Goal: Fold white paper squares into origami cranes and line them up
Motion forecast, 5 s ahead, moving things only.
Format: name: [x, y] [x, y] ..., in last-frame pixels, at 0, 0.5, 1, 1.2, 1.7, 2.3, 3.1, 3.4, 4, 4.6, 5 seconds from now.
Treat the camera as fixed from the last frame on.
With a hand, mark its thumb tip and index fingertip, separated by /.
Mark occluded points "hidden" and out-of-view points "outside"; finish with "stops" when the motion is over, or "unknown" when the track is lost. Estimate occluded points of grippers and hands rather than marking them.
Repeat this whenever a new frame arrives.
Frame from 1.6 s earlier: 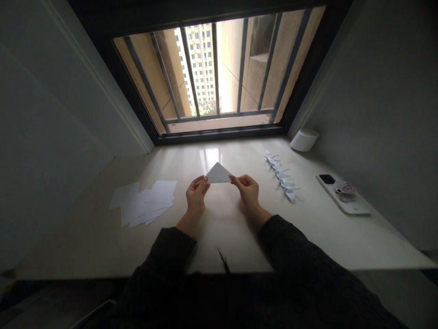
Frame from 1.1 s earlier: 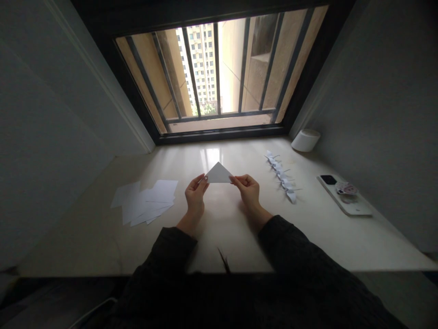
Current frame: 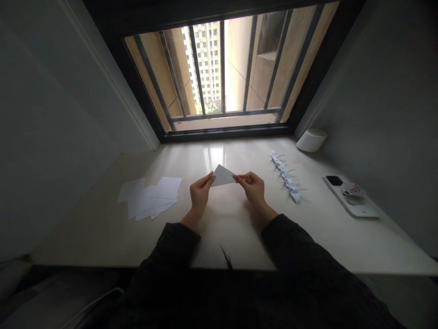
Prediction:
white paper square: [222, 175] [223, 177] [229, 177] [231, 178] [226, 181] [224, 180] [224, 183] [227, 180] [227, 176] stops
left hand: [215, 178]/[212, 172] [216, 180]/[212, 174] [220, 182]/[217, 179] [222, 183]/[221, 180] [220, 181]/[221, 182] [218, 180]/[218, 181] [218, 181]/[218, 180] [221, 182]/[221, 177] [223, 184]/[223, 188] stops
right hand: [236, 178]/[240, 180] [237, 177]/[240, 173] [228, 183]/[227, 185] [228, 182]/[228, 182] [225, 186]/[225, 188] [224, 185]/[227, 191] [223, 190]/[225, 192] [225, 187]/[227, 190] [234, 178]/[234, 184] [241, 175]/[237, 182] [243, 173]/[238, 181]

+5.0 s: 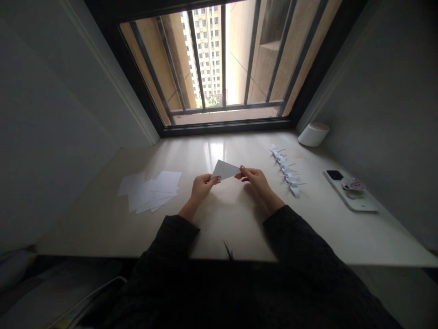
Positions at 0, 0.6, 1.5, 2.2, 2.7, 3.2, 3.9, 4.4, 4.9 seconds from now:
left hand: [220, 177]/[220, 180] [221, 177]/[221, 177] [216, 174]/[216, 177] [213, 172]/[217, 175] [209, 172]/[214, 176] [218, 177]/[216, 169] [212, 171]/[211, 166] [213, 168]/[214, 164] [221, 175]/[218, 163]
right hand: [242, 166]/[237, 175] [232, 176]/[232, 182] [236, 174]/[236, 179] [237, 174]/[238, 179] [235, 175]/[237, 182] [233, 177]/[235, 183] [232, 174]/[234, 164] [229, 175]/[232, 170] [226, 182]/[229, 178]

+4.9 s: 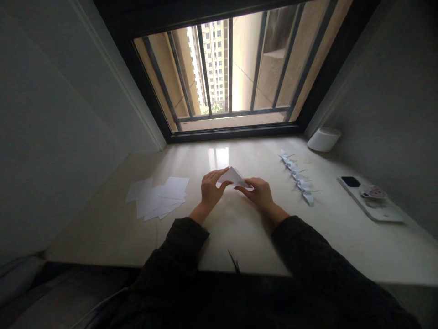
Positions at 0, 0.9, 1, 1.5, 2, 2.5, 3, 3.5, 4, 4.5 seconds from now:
white paper square: [233, 177] [230, 173] [230, 172] [235, 173] [236, 171] [235, 169] [233, 170] [233, 170] [232, 170] [230, 178]
left hand: [231, 181]/[228, 168] [216, 170]/[217, 173] [215, 170]/[216, 173] [217, 172]/[219, 176] [220, 173]/[220, 174] [221, 174]/[219, 172] [221, 174]/[217, 178] [221, 175]/[217, 176] [222, 175]/[218, 171] [225, 176]/[223, 169]
right hand: [236, 188]/[239, 184] [242, 179]/[242, 181] [245, 176]/[245, 180] [253, 171]/[252, 176] [251, 173]/[253, 176] [250, 174]/[255, 178] [248, 175]/[254, 180] [248, 175]/[254, 180] [247, 176]/[250, 174] [244, 180]/[244, 172]

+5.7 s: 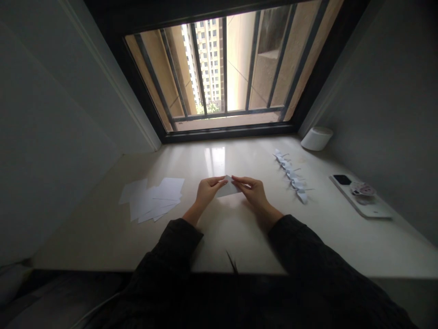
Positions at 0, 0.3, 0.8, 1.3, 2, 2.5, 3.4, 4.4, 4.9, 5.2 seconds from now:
white paper square: [228, 186] [227, 184] [231, 180] [229, 181] [227, 180] [231, 174] [225, 175] [226, 180] [230, 174] [228, 173]
left hand: [227, 182]/[227, 177] [224, 178]/[224, 179] [225, 178]/[226, 178] [225, 179]/[225, 184] [222, 177]/[222, 181] [231, 184]/[232, 184] [223, 183]/[222, 185] [222, 185]/[218, 187] [230, 185]/[230, 185] [228, 183]/[227, 185]
right hand: [234, 184]/[232, 178] [235, 181]/[241, 166] [231, 182]/[229, 182] [230, 184]/[227, 184] [229, 185]/[232, 189] [234, 181]/[236, 187] [239, 178]/[240, 182] [232, 188]/[234, 187] stops

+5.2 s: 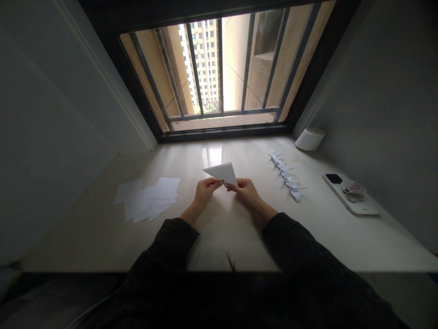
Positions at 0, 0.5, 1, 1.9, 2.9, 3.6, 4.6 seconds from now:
white paper square: [224, 173] [232, 168] [225, 173] [229, 170] [228, 170] [223, 175] [219, 175]
left hand: [223, 182]/[223, 184] [196, 167]/[197, 166] [220, 179]/[220, 182] [216, 176]/[216, 181] [204, 170]/[207, 173] [218, 179]/[217, 171] [208, 172]/[212, 174]
right hand: [227, 186]/[227, 188] [233, 180]/[234, 183] [228, 185]/[229, 188] [237, 176]/[237, 179] [236, 176]/[236, 180] [229, 184]/[232, 187] [231, 182]/[233, 184]

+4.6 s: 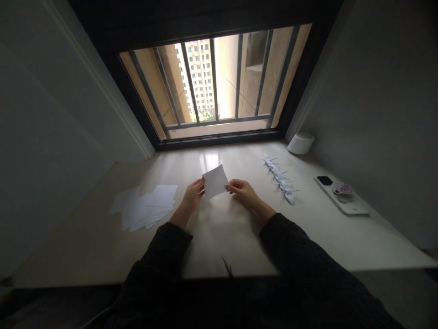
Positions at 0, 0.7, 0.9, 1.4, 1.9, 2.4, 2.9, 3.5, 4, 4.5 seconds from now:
white paper square: [215, 181] [217, 178] [216, 181] [217, 180] [222, 177] stops
left hand: [204, 178]/[208, 180] [203, 177]/[204, 180] [205, 178]/[205, 180] [209, 180]/[208, 180] [215, 186]/[212, 180] [211, 181]/[208, 181] [212, 182]/[209, 180] stops
right hand: [227, 187]/[229, 189] [232, 179]/[235, 182] [228, 184]/[230, 180] [232, 181]/[233, 181] [229, 188]/[229, 182] [230, 181]/[231, 184] [233, 180]/[238, 181] stops

